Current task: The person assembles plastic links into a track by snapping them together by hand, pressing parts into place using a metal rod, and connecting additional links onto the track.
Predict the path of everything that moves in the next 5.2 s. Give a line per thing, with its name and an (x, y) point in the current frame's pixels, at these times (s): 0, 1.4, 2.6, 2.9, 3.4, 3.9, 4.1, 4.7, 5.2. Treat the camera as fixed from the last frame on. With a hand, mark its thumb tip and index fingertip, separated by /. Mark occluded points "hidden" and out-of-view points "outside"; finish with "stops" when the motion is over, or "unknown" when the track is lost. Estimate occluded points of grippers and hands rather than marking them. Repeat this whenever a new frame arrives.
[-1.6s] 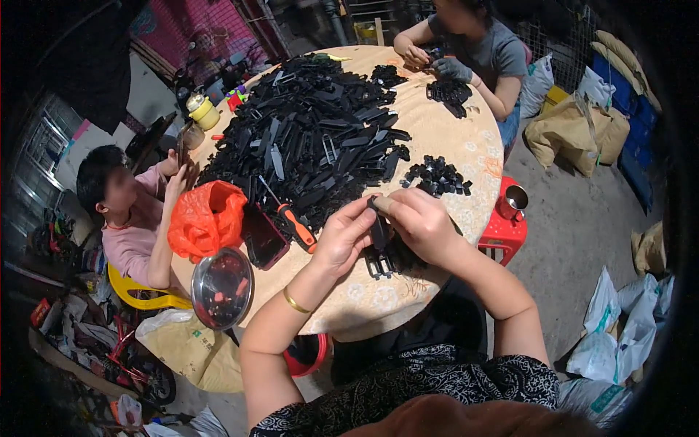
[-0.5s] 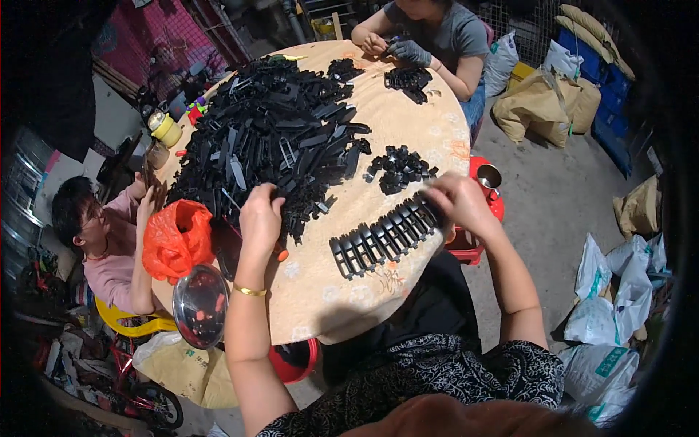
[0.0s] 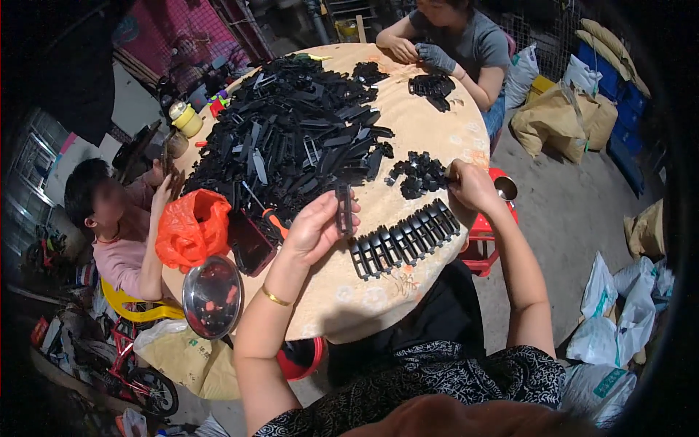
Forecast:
black plastic link: (344, 210) (365, 220) (458, 209) (457, 209) hidden hidden hidden hidden hidden
black plastic link: hidden hidden (309, 183) (305, 187) (321, 181) (349, 203) (347, 202) (343, 206) (347, 217)
left hand: (331, 197)/(349, 192) (357, 211)/(362, 197) (311, 191)/(300, 184) (308, 182)/(307, 175) (327, 191)/(332, 187) (350, 212)/(349, 200) (353, 215)/(355, 192) (343, 203)/(345, 191) (334, 196)/(354, 193)
right hand: (453, 185)/(455, 176) (373, 206)/(366, 197) (454, 183)/(454, 176) (446, 179)/(453, 173) (430, 168)/(428, 162) (374, 195)/(367, 185) (372, 198)/(365, 191) (357, 203)/(350, 199) (358, 207)/(353, 195)

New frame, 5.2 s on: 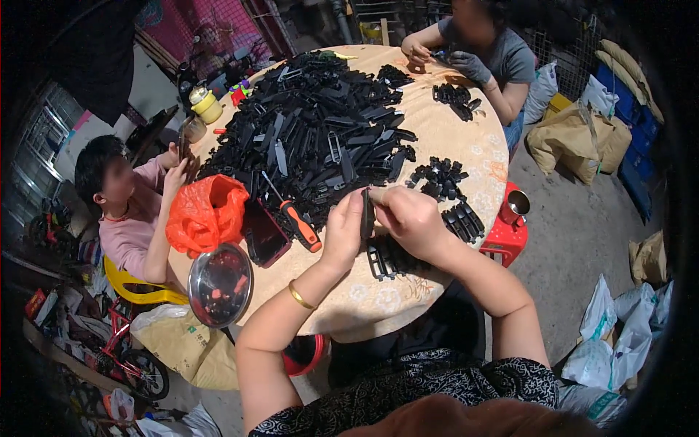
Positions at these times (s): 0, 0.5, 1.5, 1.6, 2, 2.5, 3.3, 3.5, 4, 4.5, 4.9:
black plastic link: hidden hidden hidden hidden hidden (340, 177) (310, 181) (323, 168) (349, 197) (338, 182) (341, 199)
left hand: (357, 193)/(375, 193) (355, 193)/(375, 192) (334, 182)/(332, 173) (331, 182)/(328, 173) (337, 191)/(332, 179) (338, 188)/(331, 180) (306, 170)/(315, 166) (317, 171)/(330, 163) (342, 184)/(346, 178) (324, 177)/(323, 162) (340, 185)/(349, 168)
right hand: (380, 206)/(376, 194) (372, 224)/(366, 198) (373, 240)/(378, 229) (382, 229)/(386, 216) (454, 185)/(456, 179) (435, 186)/(434, 182) (421, 183)/(419, 180) (385, 187)/(380, 174) (353, 179)/(351, 166) (385, 172)/(384, 165) (416, 198)/(419, 198)

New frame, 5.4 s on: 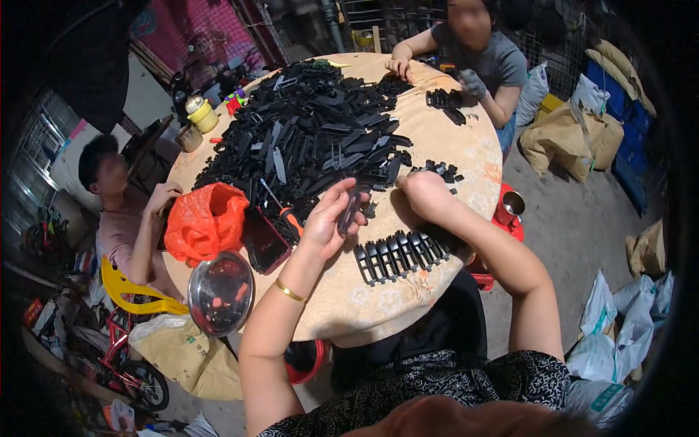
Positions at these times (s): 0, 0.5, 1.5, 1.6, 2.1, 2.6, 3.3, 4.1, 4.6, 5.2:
black plastic link: (348, 211) (368, 204) (359, 227) (359, 230) (357, 232) (456, 204) (471, 212) stops
left hand: (343, 191)/(355, 183) (355, 196)/(370, 192) (346, 196)/(365, 203) (349, 197)/(367, 204) (344, 201)/(359, 210) (399, 194)/(408, 188) (426, 189)/(432, 178) (363, 255)/(365, 237) (390, 236)/(398, 220) (387, 229)/(401, 227)
right hand: (409, 194)/(408, 191) (389, 190)/(376, 178) (367, 215)/(363, 205) (367, 216)/(361, 205) (364, 240)/(354, 215) (446, 213)/(449, 176) (468, 196)/(468, 190) (442, 195)/(436, 186) (449, 231)/(441, 220) (446, 265)/(441, 259)

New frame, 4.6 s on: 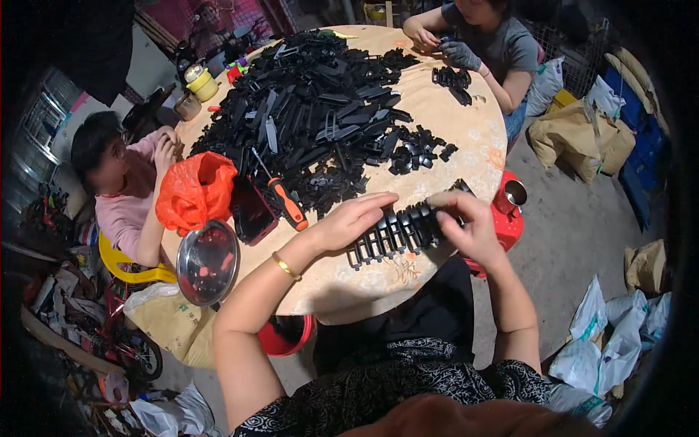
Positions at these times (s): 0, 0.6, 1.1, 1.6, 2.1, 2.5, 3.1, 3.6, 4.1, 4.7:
black plastic link: hidden hidden hidden hidden hidden hidden (359, 176) (377, 209) (355, 204) (357, 212)
left hand: (380, 214)/(390, 197) (377, 206)/(393, 205) (357, 199)/(390, 208) (353, 196)/(388, 206) (412, 142)/(411, 133) (383, 139)/(378, 133) (347, 168)/(348, 159) (363, 217)/(369, 200) (349, 190)/(370, 184) (354, 198)/(366, 185)
right hand: (443, 214)/(434, 202) (436, 249)/(432, 242) (377, 322)/(367, 314) (371, 297)/(364, 289) (424, 281)/(414, 279) (432, 278)/(426, 275) (400, 243)/(392, 231) (400, 205)/(390, 200) (389, 194)/(383, 181) (373, 212)/(365, 196)

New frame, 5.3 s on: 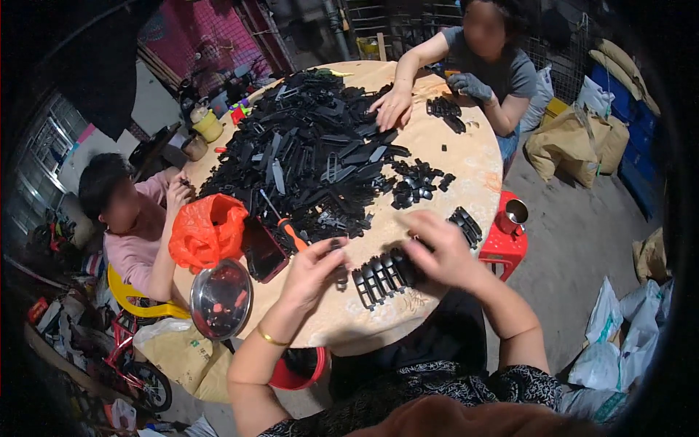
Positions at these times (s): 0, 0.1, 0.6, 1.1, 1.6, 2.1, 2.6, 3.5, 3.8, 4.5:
black plastic link: (340, 265) (324, 274) (346, 287) stops
black plastic link: hidden hidden hidden hidden (342, 184) (356, 217) (364, 236) (356, 234) (326, 281) (338, 292)
left hand: (341, 252)/(347, 242) (325, 261)/(325, 250) (344, 285)/(342, 264) (331, 207)/(343, 191) (343, 195)/(337, 171) (354, 223)/(367, 206) (361, 225)/(373, 218) (371, 232)/(377, 223) (333, 277)/(332, 258) (334, 279)/(331, 260)
right hand: (410, 244)/(401, 217) (441, 211)/(434, 195) (443, 188)/(441, 184) (444, 188)/(442, 182) (426, 191)/(427, 185) (379, 216)/(373, 202) (381, 226)/(376, 216) (374, 244)/(364, 217) (390, 255)/(381, 238) (418, 202)/(411, 192)

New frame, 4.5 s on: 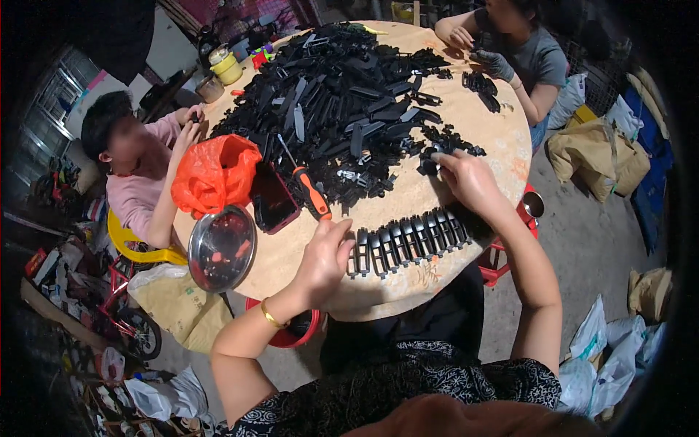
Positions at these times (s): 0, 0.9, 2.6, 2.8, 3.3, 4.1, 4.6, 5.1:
black plastic link: hidden hidden (384, 207) (327, 237) (330, 253) (343, 263) stops
left hand: (347, 239)/(347, 218) (361, 134)/(350, 131) (382, 200)/(388, 181) (325, 234)/(326, 215) (339, 249)/(338, 232) (401, 143)/(401, 126) (388, 180)/(402, 171) (386, 190)/(395, 176)
right hand: (445, 172)/(439, 161) (428, 166)/(435, 162) (398, 214)/(387, 187) (440, 185)/(433, 167) (463, 165)/(461, 161) (447, 188)/(442, 173) (417, 187)/(413, 173) (403, 211)/(397, 188)

